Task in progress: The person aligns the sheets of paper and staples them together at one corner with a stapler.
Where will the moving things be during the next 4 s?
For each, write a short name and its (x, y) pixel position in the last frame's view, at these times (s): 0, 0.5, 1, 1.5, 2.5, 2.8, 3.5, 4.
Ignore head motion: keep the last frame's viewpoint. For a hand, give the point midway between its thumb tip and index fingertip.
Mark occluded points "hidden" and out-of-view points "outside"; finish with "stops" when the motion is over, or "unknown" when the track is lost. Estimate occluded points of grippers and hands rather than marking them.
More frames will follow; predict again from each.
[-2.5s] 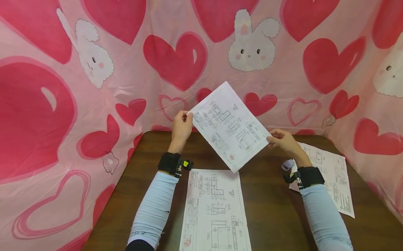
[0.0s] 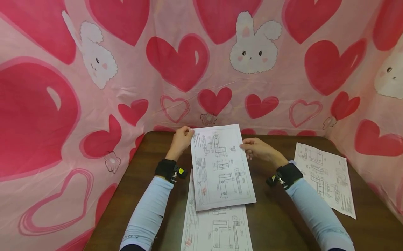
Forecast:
white sheet with technical drawing: (222, 166) (219, 175) (217, 183) (216, 193) (216, 207) (215, 207) stops
left hand: (191, 131) (192, 138) (191, 146) (191, 154) (192, 167) (193, 168) (192, 169) (191, 172)
right hand: (238, 149) (239, 159) (238, 170) (238, 179) (238, 193) (238, 194) (238, 193) (241, 196)

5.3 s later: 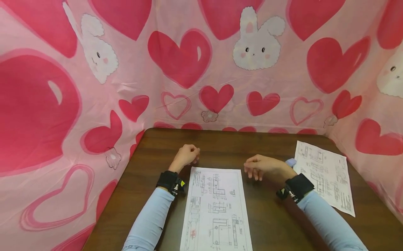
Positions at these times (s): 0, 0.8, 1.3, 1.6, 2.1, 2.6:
left hand: (196, 153) (216, 150) (229, 153) (237, 155) (247, 161) (256, 167)
right hand: (244, 171) (264, 156) (279, 155) (288, 151) (302, 150) (315, 154)

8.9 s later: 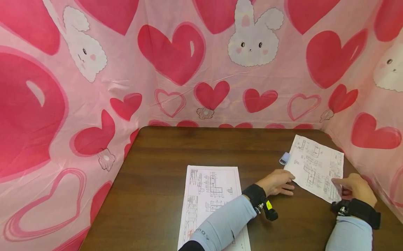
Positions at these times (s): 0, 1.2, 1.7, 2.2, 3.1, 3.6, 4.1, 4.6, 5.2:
white sheet with technical drawing: (315, 167) (315, 168) (307, 167) (293, 163) (287, 153) (286, 150) (286, 145) (282, 145) (273, 142)
left hand: (293, 178) (294, 174) (277, 164) (261, 152) (266, 141) (263, 137) (256, 137) (239, 134) (227, 131)

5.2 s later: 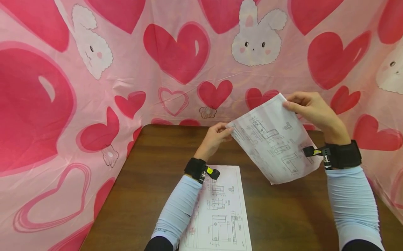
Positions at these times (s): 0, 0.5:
white sheet with technical drawing: (276, 140) (263, 144)
left hand: (230, 129) (221, 124)

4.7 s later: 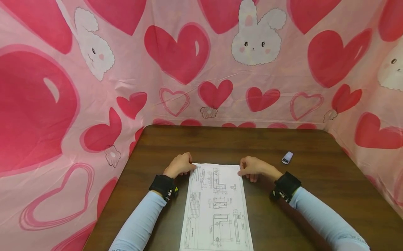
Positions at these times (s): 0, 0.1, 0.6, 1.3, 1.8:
white sheet with technical drawing: (217, 206) (217, 206) (217, 205) (215, 205) (216, 194)
left hand: (191, 167) (192, 165) (193, 168) (194, 166) (193, 156)
right hand: (239, 174) (238, 171) (232, 168) (233, 170) (235, 156)

